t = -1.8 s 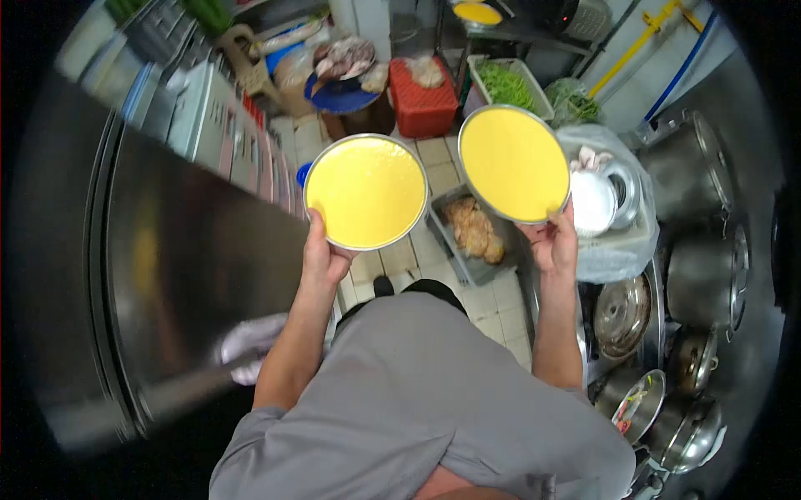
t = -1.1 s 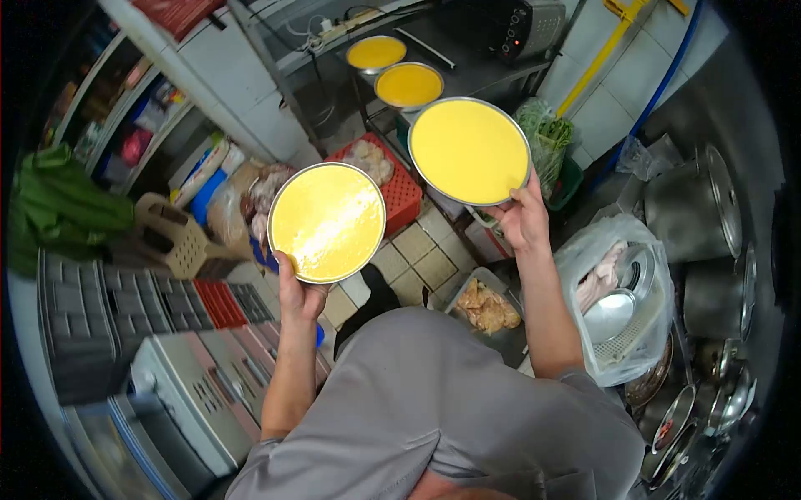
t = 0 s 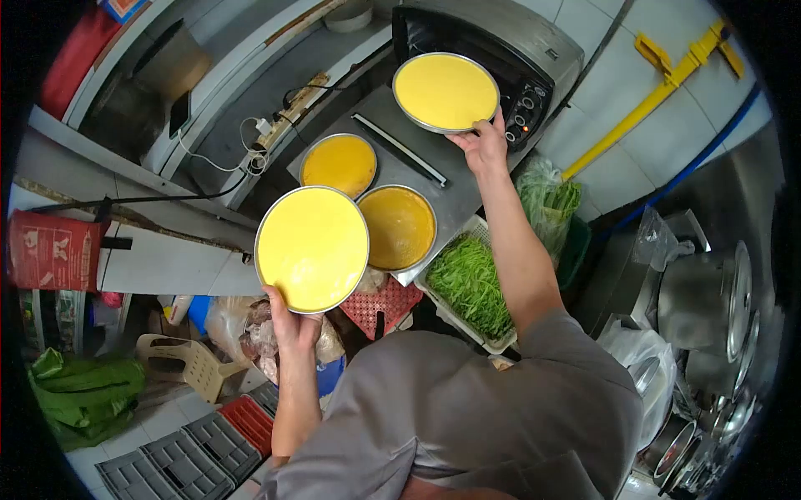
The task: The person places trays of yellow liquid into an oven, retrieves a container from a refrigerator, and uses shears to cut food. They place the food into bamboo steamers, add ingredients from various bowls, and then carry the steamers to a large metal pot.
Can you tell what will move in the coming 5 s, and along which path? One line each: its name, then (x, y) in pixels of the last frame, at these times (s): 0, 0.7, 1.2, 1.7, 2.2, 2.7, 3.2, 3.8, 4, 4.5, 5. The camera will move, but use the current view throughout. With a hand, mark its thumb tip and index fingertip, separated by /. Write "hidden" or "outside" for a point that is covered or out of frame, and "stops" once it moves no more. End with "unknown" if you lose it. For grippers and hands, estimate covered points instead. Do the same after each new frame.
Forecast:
round tray of yellow liquid: (446, 91) (463, 65) (473, 59) stops
round tray of yellow liquid: (312, 249) (304, 216) (303, 221) (300, 229) (306, 228) (319, 215) (369, 167) (425, 121) (435, 113) (444, 100) (450, 85)
left hand: (263, 283)/(289, 259) (254, 249)/(282, 233) (255, 253)/(282, 237) (253, 263)/(279, 245) (257, 260)/(282, 245) (264, 245)/(293, 231) (312, 176)/(342, 173) (373, 104)/(398, 114) (386, 95)/(404, 104) (392, 77)/(401, 86) (399, 53)/(412, 68)
right hand: (473, 117)/(489, 97) (470, 81)/(498, 78) (475, 71)/(475, 76) (464, 70)/(476, 68) (439, 112)/(441, 105) (439, 101)/(445, 97) (425, 152)/(418, 141) (464, 132)/(471, 118) (472, 127)/(480, 115) (475, 114)/(483, 104) (476, 102)/(484, 94)

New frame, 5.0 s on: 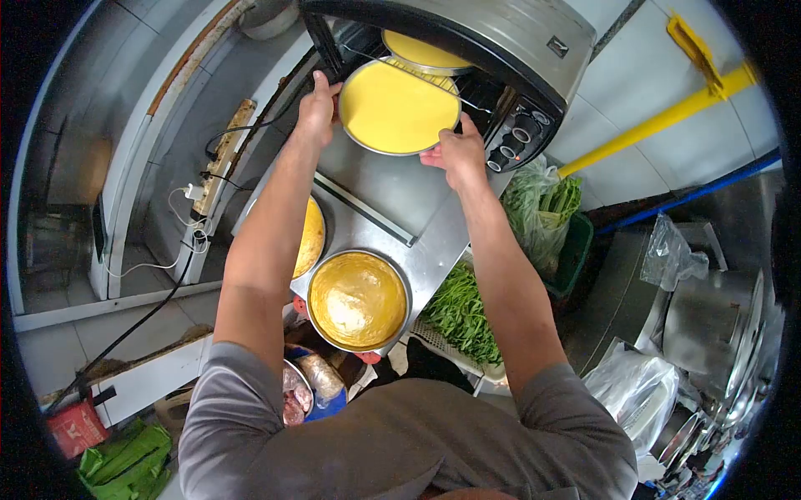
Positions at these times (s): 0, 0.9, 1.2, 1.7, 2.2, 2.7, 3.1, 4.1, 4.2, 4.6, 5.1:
round tray of yellow liquid: (399, 106) (422, 87) (420, 88) (423, 87) (446, 75) (446, 75) hidden hidden hidden hidden hidden
glass oven door with handle: (387, 175) (387, 175) (387, 175) (366, 159) (376, 160) (405, 118) (449, 327) hidden hidden hidden hidden
left hand: (319, 70)/(345, 83) (339, 48)/(359, 62) (315, 165)/(325, 161) (346, 200)/(350, 200) (345, 190)/(347, 195) (352, 70)/(368, 66) (487, 437)/(503, 423) outside outside outside outside
right hand: (440, 128)/(453, 108) (441, 121)/(454, 109) (388, 154)/(386, 149) (402, 118)/(395, 115) (410, 92)/(400, 92) (495, 354)/(486, 337) (528, 489)/(515, 493) outside outside outside outside

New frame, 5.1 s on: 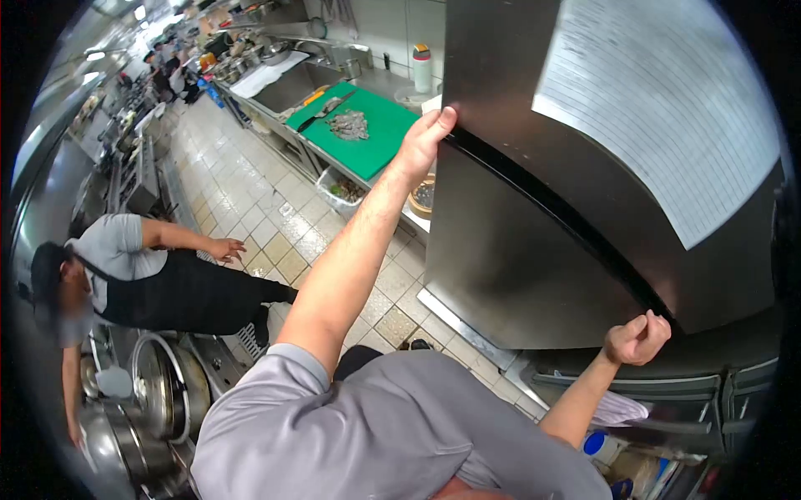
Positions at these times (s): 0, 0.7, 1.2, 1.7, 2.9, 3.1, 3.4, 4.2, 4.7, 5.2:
refrigerator door: (526, 256) (534, 377) (551, 432) (550, 420) stops
bunch of brown cooked meat pieces: hidden hidden hidden hidden (492, 273) (461, 290) (387, 256) (225, 140) (205, 132) (189, 131)
slatted bamboo steamer: hidden hidden hidden hidden hidden hidden (483, 48) (517, 64) (531, 72) (479, 48)
left hand: (443, 101)/(462, 117) (382, 251)/(392, 257) (504, 248)/(510, 220) (521, 224)/(519, 210) (476, 273)/(483, 270) (441, 300)/(450, 289) (382, 250)/(393, 227) (214, 139)/(227, 128) (193, 133)/(203, 125) (180, 134)/(188, 127)
right hand: (649, 315)/(652, 307) (451, 453)/(458, 444) outside/(487, 499) (439, 444)/(432, 442) (501, 285)/(493, 270) (477, 292)/(469, 280) (402, 247)/(402, 243) (431, 15)/(440, 19) (527, 41)/(544, 45) outside

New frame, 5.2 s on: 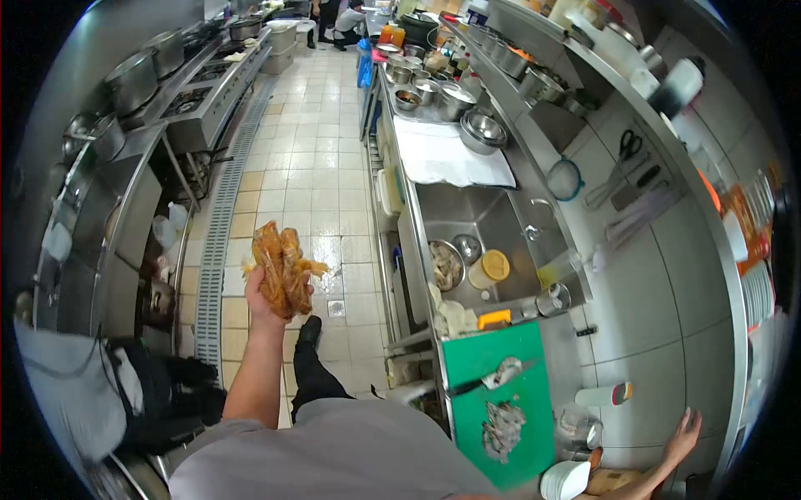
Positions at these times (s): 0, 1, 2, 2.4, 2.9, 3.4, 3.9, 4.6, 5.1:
bunch of brown cooked meat pieces: (283, 267) (337, 159) (478, 247) (433, 223) (482, 254) (423, 188) (305, 136) (334, 162) (513, 304)
slatted bamboo steamer: (646, 475) (660, 429) (654, 479) (595, 490) (508, 489) (532, 499) (498, 268) (456, 172) (436, 133)
slatted bamboo steamer: hidden hidden hidden hidden outside outside (469, 321) (438, 201) (423, 151)
left hand: (257, 261)/(286, 243) (329, 143)/(352, 143) (500, 212)/(523, 233) (443, 215)/(454, 212) (492, 237)/(509, 250) (417, 166)/(445, 168) (297, 122)/(315, 120) (331, 142)/(347, 146) (505, 313)/(534, 302)
right hand: (691, 408)/(699, 408) (683, 408)/(671, 413) (657, 486)/(650, 491) (655, 483)/(654, 486) outside outside (501, 280)/(503, 270) (445, 193)/(447, 191) outside

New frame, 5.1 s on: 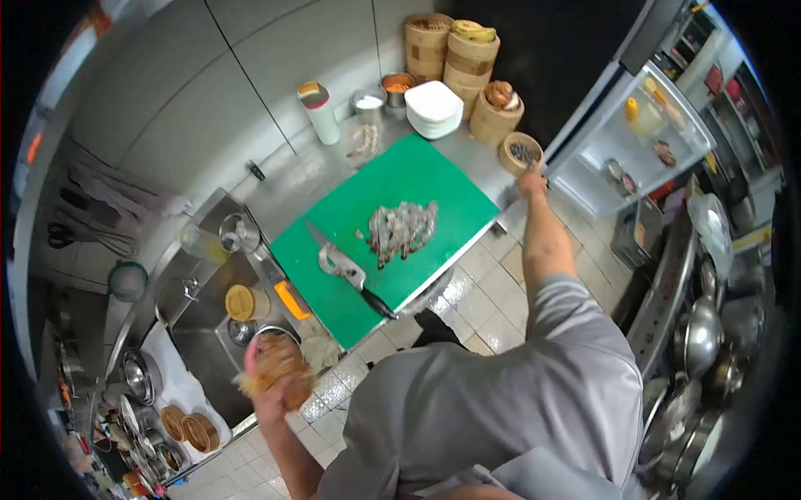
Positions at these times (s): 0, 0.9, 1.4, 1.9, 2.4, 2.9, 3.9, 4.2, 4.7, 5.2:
bunch of brown cooked meat pieces: (278, 367) (340, 332) (334, 431) (338, 433) (272, 423) (191, 393) (191, 453) stops
bamboo steamer with perforated metal insert: (521, 154) (303, 273) (279, 410) (278, 418) (229, 413) (167, 381) stops
clear plastic liner sheet: hidden hidden hidden hidden hidden (266, 327) (169, 402) (166, 383) stops
left hand: (293, 375)/(259, 335) (355, 340)/(319, 305) (329, 426)/(300, 416) (329, 431)/(296, 425) (259, 424)/(237, 422) (178, 395)/(165, 393) (158, 413)/(159, 414) (156, 399)/(152, 397) (157, 394)/(158, 394) (203, 393)/(208, 393)
right hand: (523, 174)/(535, 159) outside (378, 82)/(375, 81) (363, 99)/(366, 96) (336, 76)/(337, 72) (250, 342)/(250, 340) (158, 401)/(157, 399) (157, 376)/(154, 372) (174, 375)/(168, 368) (370, 342)/(367, 327)

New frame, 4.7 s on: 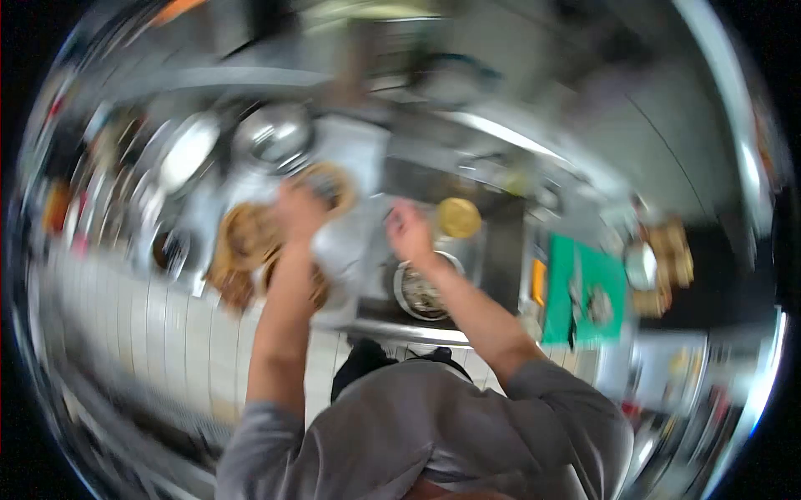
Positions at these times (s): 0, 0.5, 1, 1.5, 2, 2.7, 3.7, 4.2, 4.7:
small white dish: hidden hidden hidden hidden hidden (672, 286) (294, 285) stops
small white dish: hidden hidden hidden hidden hidden (675, 285) (244, 237) (251, 236) (251, 236)
left hand: (313, 195)/(308, 193) (450, 283)/(446, 286) (588, 326)/(588, 318) (577, 340)/(576, 327) (482, 427)/(467, 421) unknown
right hand: (394, 216)/(396, 201) (605, 363)/(610, 354) (626, 355)/(626, 352) (778, 244)/(777, 234) (774, 211)/(771, 189) (677, 341)/(689, 311) (247, 254)/(247, 231) (498, 386)/(494, 390) (513, 470)/(508, 471)

